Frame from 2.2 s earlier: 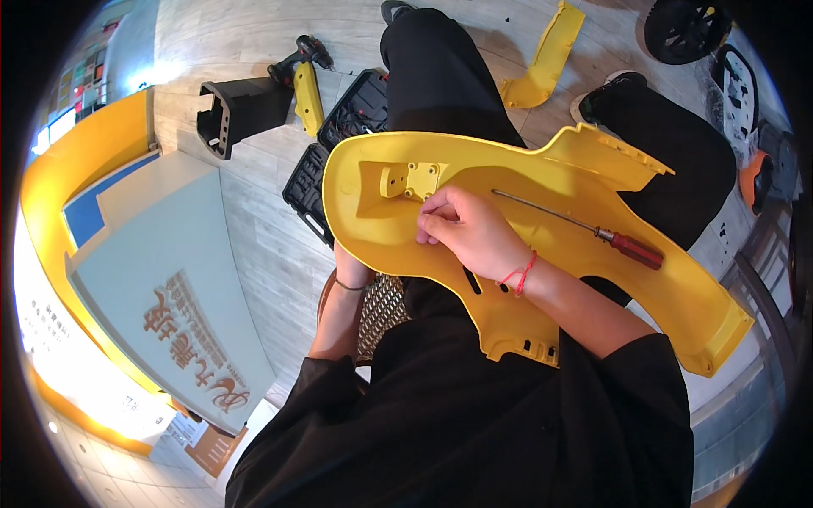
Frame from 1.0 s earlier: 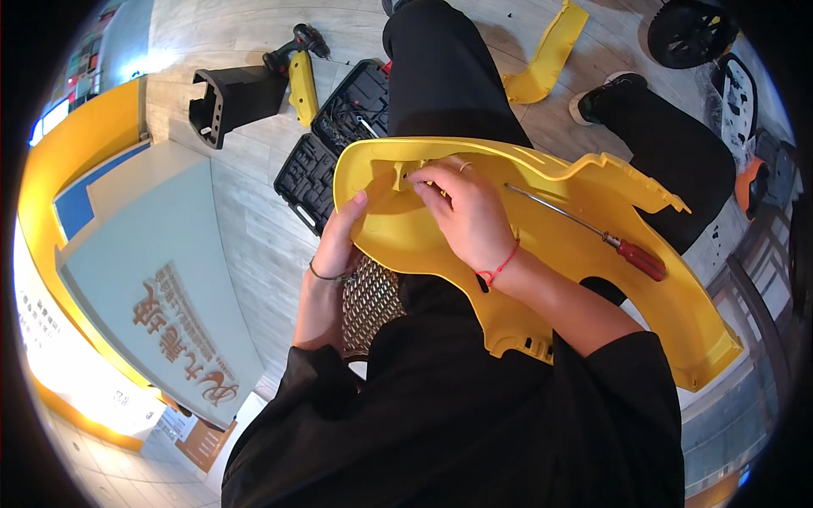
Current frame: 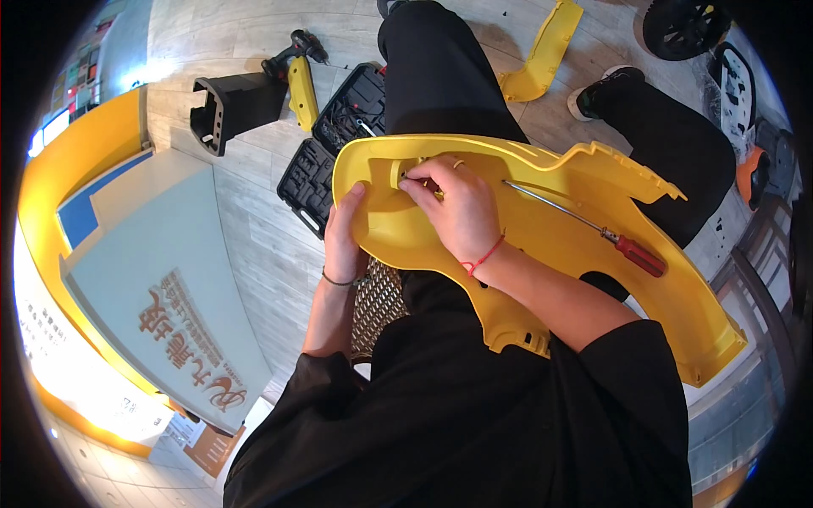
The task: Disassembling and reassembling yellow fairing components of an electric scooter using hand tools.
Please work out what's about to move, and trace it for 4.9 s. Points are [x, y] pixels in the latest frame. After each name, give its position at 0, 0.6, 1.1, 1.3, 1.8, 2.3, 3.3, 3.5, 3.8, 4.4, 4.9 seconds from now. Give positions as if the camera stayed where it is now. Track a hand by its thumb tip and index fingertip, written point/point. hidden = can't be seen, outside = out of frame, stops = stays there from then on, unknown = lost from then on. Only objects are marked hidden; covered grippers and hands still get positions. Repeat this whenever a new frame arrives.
red-handled screwdriver: [605, 232] [605, 232] [605, 232] [605, 232] [605, 232] [605, 232] [605, 232] [605, 232] [605, 232] [581, 228] [550, 234]
right hand: [411, 184]/[417, 177] [411, 181]/[421, 175] [415, 183]/[420, 172] [414, 183]/[419, 172] [411, 181]/[418, 174] [410, 182]/[419, 175] [416, 180]/[420, 171] [416, 186]/[421, 177] [539, 236]/[542, 209] [599, 261]/[605, 237] [571, 268]/[577, 243]

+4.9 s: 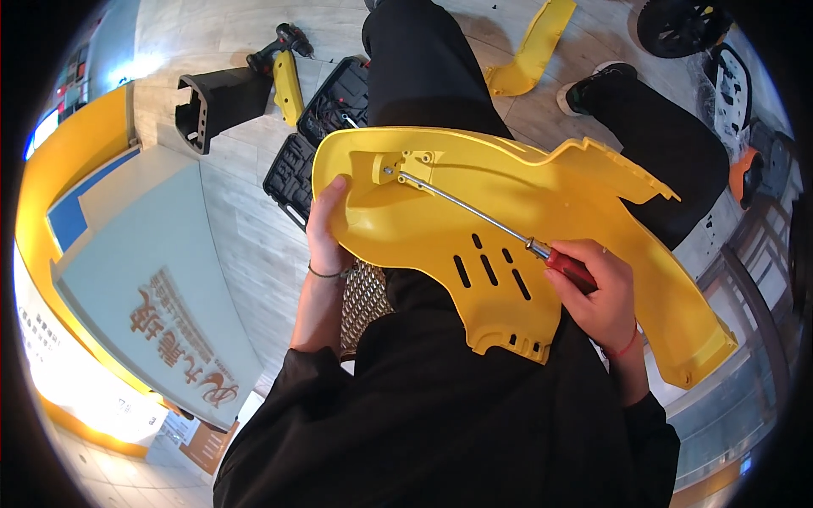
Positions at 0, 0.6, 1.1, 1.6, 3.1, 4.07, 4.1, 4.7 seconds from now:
red-handled screwdriver: [532, 245] [527, 241] [523, 238] [524, 232] [527, 241] [528, 229] [527, 233] [520, 228]

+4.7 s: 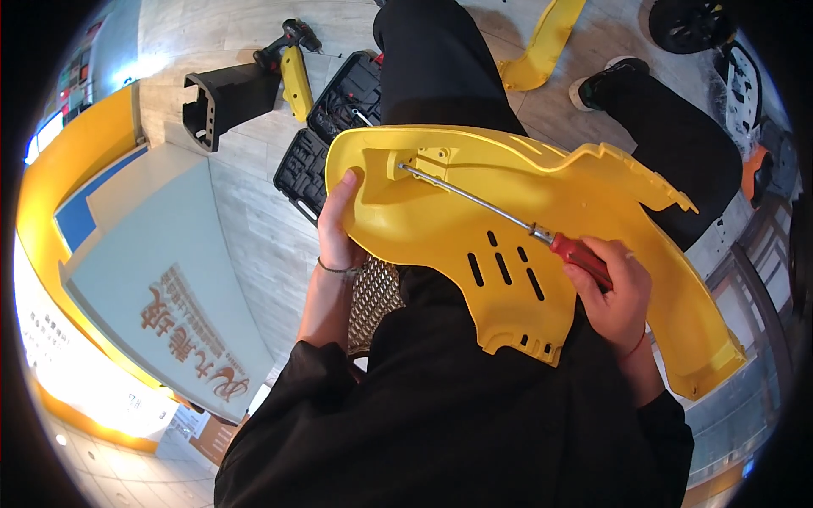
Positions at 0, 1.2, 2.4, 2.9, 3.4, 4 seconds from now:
large yellow fairing shell: [527, 213] [524, 212] [534, 202] [520, 194] [549, 171] [568, 153]
red-handled screwdriver: [536, 230] [528, 239] [555, 275] [546, 319] [546, 263] [597, 258]
left hand: [346, 177]/[375, 160] [344, 171]/[373, 157] [321, 153]/[368, 136] [287, 104]/[327, 85] [296, 36]/[356, 24] [295, 65]/[346, 43]
right hand: [577, 259]/[586, 249] [551, 277]/[565, 249] [576, 308]/[588, 290] [549, 346]/[562, 325] [547, 315]/[575, 269] [586, 304]/[620, 263]

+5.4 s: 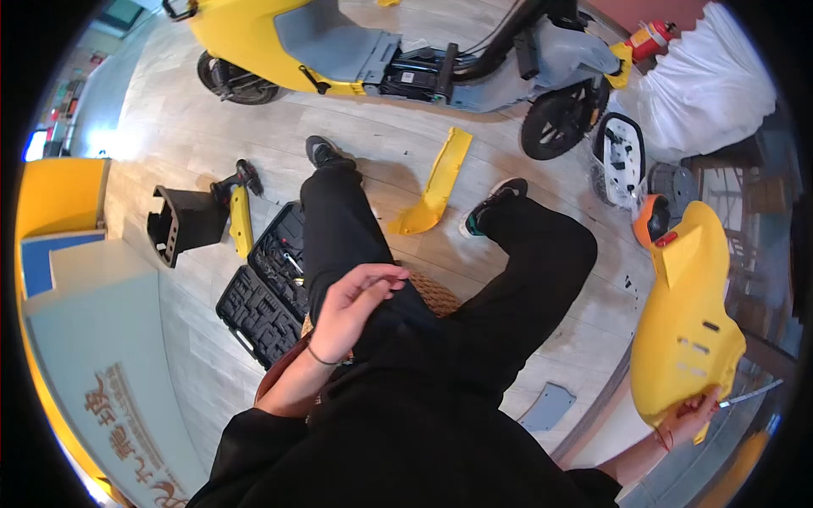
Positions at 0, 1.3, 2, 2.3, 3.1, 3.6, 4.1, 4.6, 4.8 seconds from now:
large yellow fairing shell: [686, 324] [530, 338] [546, 336] stops
red-handled screwdriver: [724, 404] [547, 370] [609, 302] [492, 222] [460, 266] [437, 231] stops
long curved yellow side panel: [440, 188] [440, 188] [440, 188] [440, 188] [440, 188] [414, 158] [404, 158] [359, 130] [367, 119]
left hand: [385, 284]/[399, 271] [346, 291]/[352, 281] [448, 298]/[453, 290] [411, 267]/[413, 262] [449, 182]/[446, 173] [451, 186]/[448, 178] [447, 175]/[442, 169] [436, 181]/[431, 189] [422, 157]/[411, 167]
right hand: [717, 386]/[710, 392] [541, 360]/[536, 357] [587, 296]/[588, 304] [491, 237]/[494, 249] [460, 280]/[466, 277] [438, 226]/[447, 232] [441, 212]/[445, 218] [436, 166]/[434, 174] [444, 152]/[442, 158]

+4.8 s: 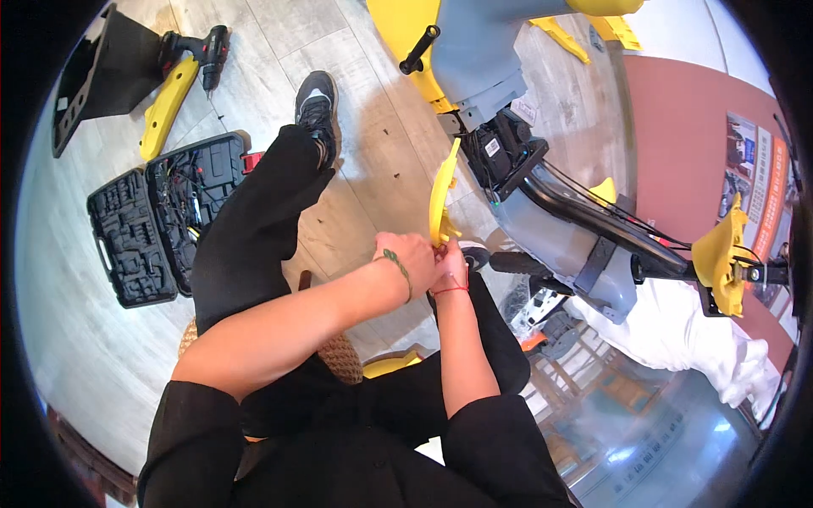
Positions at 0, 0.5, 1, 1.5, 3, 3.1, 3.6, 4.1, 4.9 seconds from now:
long curved yellow side panel: [441, 201] [454, 234] [451, 250] [484, 311] [418, 422] [421, 422] [434, 399] [471, 218] [475, 155]
left hand: [441, 266]/[417, 253] [419, 190]/[421, 176] [402, 186]/[404, 174] [394, 213]/[400, 212] [296, 320]/[355, 312] [293, 321]/[355, 314] [324, 299]/[351, 283] [427, 124]/[409, 140] [415, 135]/[415, 136]
right hand: [444, 233]/[437, 235] [445, 247]/[438, 245] [469, 293]/[463, 284] [475, 318]/[505, 291] [393, 410]/[412, 390] [394, 410]/[413, 390] [429, 387]/[436, 371] [484, 242]/[466, 231] [466, 227]/[466, 211]

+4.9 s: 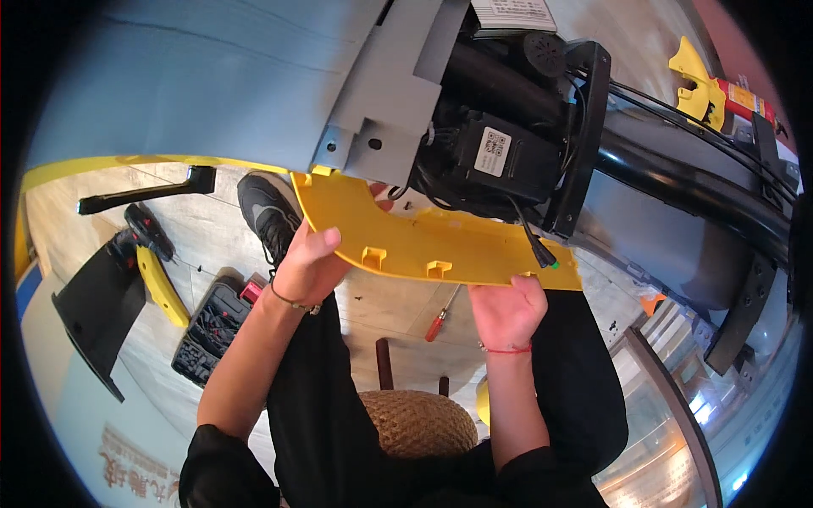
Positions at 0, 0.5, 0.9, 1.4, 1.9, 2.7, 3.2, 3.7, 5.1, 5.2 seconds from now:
long curved yellow side panel: [438, 250] [399, 347] [407, 338] [474, 475] [502, 322] [504, 232] [503, 227] [495, 243] [489, 254] [477, 253]
left hand: [334, 232]/[362, 189] [402, 434]/[412, 367] [484, 415]/[549, 394] [354, 448]/[338, 363] [414, 316]/[379, 264] [433, 198]/[411, 162] [426, 191]/[404, 163] [390, 183]/[400, 172] [340, 193]/[372, 167] [355, 197]/[385, 178]
right hand: [522, 278]/[515, 242] [465, 357]/[441, 325] [561, 423]/[552, 385] [607, 501]/[627, 487] [646, 367]/[638, 332] [601, 268]/[568, 249] [579, 251]/[553, 239] [560, 255]/[543, 241] [561, 271]/[555, 249] [568, 270]/[557, 246]

